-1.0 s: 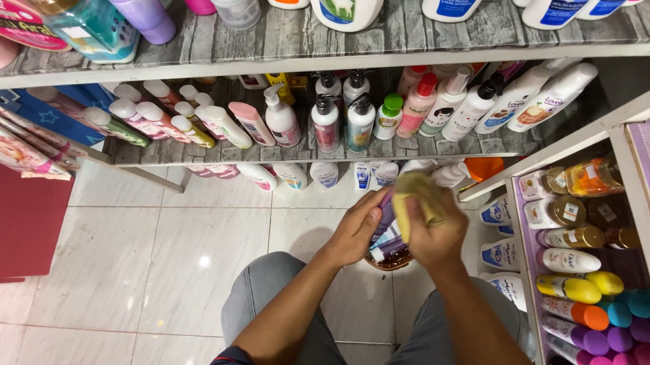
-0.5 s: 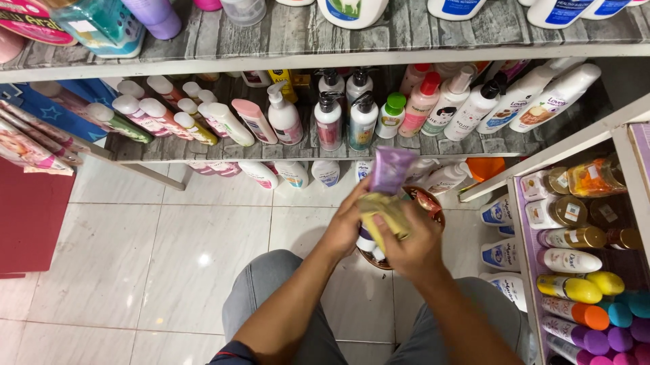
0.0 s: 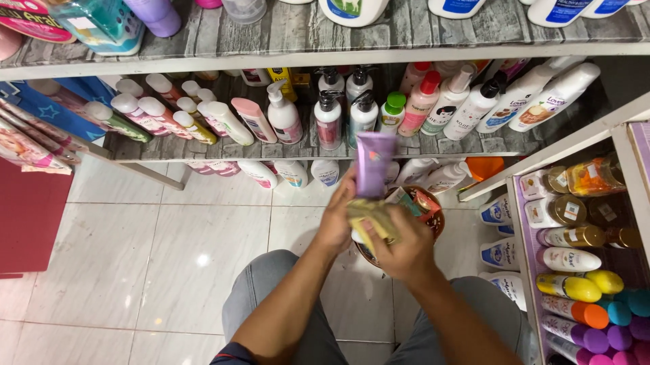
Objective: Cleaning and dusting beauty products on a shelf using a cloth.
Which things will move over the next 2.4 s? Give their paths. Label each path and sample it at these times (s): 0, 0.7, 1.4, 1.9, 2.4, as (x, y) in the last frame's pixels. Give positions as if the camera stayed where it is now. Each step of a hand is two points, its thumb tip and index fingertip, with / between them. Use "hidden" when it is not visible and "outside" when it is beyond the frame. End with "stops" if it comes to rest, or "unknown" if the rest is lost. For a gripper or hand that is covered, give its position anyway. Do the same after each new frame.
purple cosmetic tubes: (371, 185) (384, 204) (379, 196) (379, 193) (390, 204)
yellow cloth: (372, 220) (404, 200) (399, 205) (396, 209) (421, 196)
left hand: (349, 182)/(365, 163) (371, 197)/(385, 179) (360, 191)/(376, 173) (358, 192)/(374, 171) (379, 202)/(393, 183)
right hand: (366, 223)/(374, 211) (395, 197)/(405, 192) (384, 198)/(396, 194) (382, 207)/(391, 202) (408, 186)/(413, 182)

